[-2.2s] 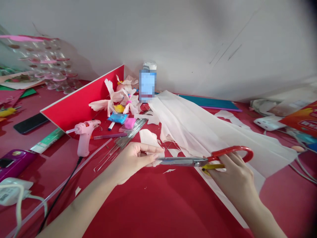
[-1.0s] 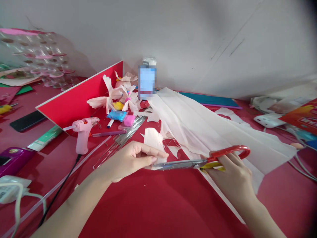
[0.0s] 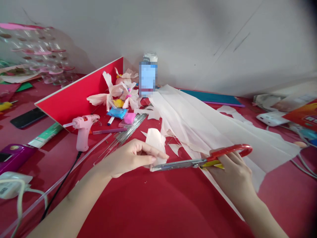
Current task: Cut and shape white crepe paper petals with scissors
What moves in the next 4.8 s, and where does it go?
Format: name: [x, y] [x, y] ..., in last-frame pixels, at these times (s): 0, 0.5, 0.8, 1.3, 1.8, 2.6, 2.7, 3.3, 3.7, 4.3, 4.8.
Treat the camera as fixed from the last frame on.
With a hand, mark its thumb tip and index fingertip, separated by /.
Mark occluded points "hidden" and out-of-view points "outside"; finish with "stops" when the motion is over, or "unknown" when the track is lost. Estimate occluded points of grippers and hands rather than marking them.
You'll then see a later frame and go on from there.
scissors with red and yellow handles: [201, 163] [200, 163] [201, 161] [202, 160] [202, 161] [203, 161] [203, 162] [204, 160] [206, 156] stops
white crepe paper petal cutout: [157, 145] [157, 146] [155, 143] [154, 141] [155, 143] [155, 143] [156, 144] [155, 142] [152, 136] stops
left hand: [156, 160]/[167, 159] [156, 160]/[167, 158] [158, 155]/[166, 151] [158, 152]/[167, 149] [156, 155]/[166, 152] [158, 155]/[167, 152] [157, 157]/[166, 154] [158, 154]/[167, 150] [158, 145]/[164, 140] [160, 144]/[165, 137] [161, 145]/[166, 137]
right hand: [205, 155]/[210, 160] [204, 155]/[210, 161] [208, 155]/[211, 160] [209, 155]/[211, 160] [207, 155]/[211, 161] [205, 154]/[211, 160] [205, 153]/[210, 159] [206, 152]/[212, 160] [211, 152]/[213, 158] stops

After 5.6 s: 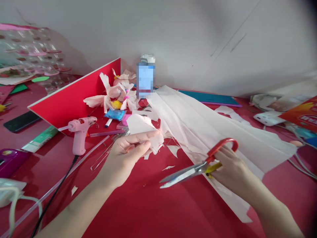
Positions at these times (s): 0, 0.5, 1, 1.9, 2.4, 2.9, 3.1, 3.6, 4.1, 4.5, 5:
scissors with red and yellow handles: [203, 168] [181, 179] [181, 179] [181, 179] [186, 173] [193, 171] [197, 170] [213, 162] [209, 163] stops
white crepe paper petal cutout: [146, 130] [144, 131] [143, 132] [149, 137] [150, 138] [151, 141] [151, 141] [159, 146] stops
left hand: [150, 142]/[154, 132] [151, 144]/[159, 135] [151, 145]/[157, 135] [157, 147]/[164, 140] [155, 147]/[163, 141] [156, 153]/[165, 141] [154, 151]/[163, 141] [160, 157]/[168, 151] [161, 157]/[168, 151] [160, 155]/[167, 149] [163, 158]/[169, 152]
right hand: [210, 162]/[210, 164] [164, 159]/[160, 157] [158, 153]/[155, 159] [161, 158]/[158, 161] [209, 179]/[190, 161] unknown

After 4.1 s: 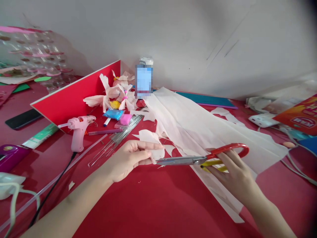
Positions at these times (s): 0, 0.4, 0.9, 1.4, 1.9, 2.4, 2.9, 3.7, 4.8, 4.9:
scissors with red and yellow handles: [202, 160] [202, 161] [202, 160] [205, 161] [205, 160] [205, 160] [205, 161] [205, 161] [236, 139] [246, 140]
white crepe paper petal cutout: [152, 143] [151, 142] [151, 143] [152, 144] [152, 145] [152, 145] [152, 145] [152, 145] [146, 134] [149, 140]
left hand: [155, 153]/[161, 148] [154, 152]/[161, 146] [156, 154]/[162, 149] [157, 155]/[163, 150] [154, 154]/[163, 149] [154, 155]/[163, 149] [154, 155]/[163, 149] [154, 156]/[163, 150] [153, 149]/[157, 133] [154, 153]/[158, 136]
right hand: [209, 161]/[206, 152] [209, 162]/[207, 153] [210, 161]/[207, 151] [211, 161]/[207, 151] [211, 161]/[208, 152] [213, 160]/[210, 152] [212, 161]/[209, 152] [211, 160]/[210, 155] [221, 150]/[222, 149] [223, 150]/[220, 154]

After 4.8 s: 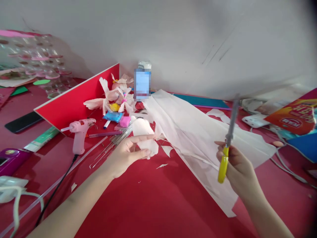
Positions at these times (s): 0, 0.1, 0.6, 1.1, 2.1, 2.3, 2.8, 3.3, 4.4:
scissors with red and yellow handles: [228, 140] [236, 141] [188, 151] [202, 148] [203, 147] stops
white crepe paper petal cutout: [146, 136] [149, 142] [161, 168] [163, 164] [162, 161] [162, 161] [162, 164] stops
left hand: [153, 150]/[156, 135] [154, 154]/[157, 138] [156, 192]/[171, 187] [159, 165]/[163, 157] [157, 151]/[153, 149] [157, 150]/[153, 148] [158, 152]/[154, 152] [159, 154]/[157, 154] [158, 154]/[154, 151]
right hand: [215, 151]/[216, 149] [216, 151]/[214, 154] [173, 165]/[170, 166] [173, 158]/[184, 161] [179, 155]/[185, 159] [179, 154]/[185, 160] [179, 153]/[186, 159] [178, 154]/[186, 159] [178, 152]/[187, 158]

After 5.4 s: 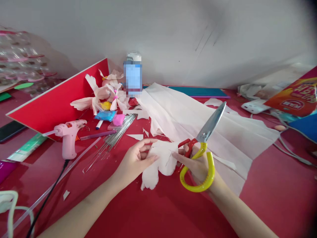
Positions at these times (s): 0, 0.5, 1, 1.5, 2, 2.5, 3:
white crepe paper petal cutout: [159, 161] [160, 163] [160, 162] [160, 162] [157, 165] [155, 167] [155, 169]
left hand: [159, 156]/[157, 143] [155, 151]/[152, 151] [154, 150]/[151, 153] [154, 149]/[151, 152] [154, 150]/[152, 152] [154, 161]/[152, 149] [153, 158]/[156, 155]
right hand: [172, 153]/[186, 153] [173, 151]/[187, 153] [173, 151]/[188, 153] [173, 152]/[188, 153] [178, 148]/[191, 154] unknown

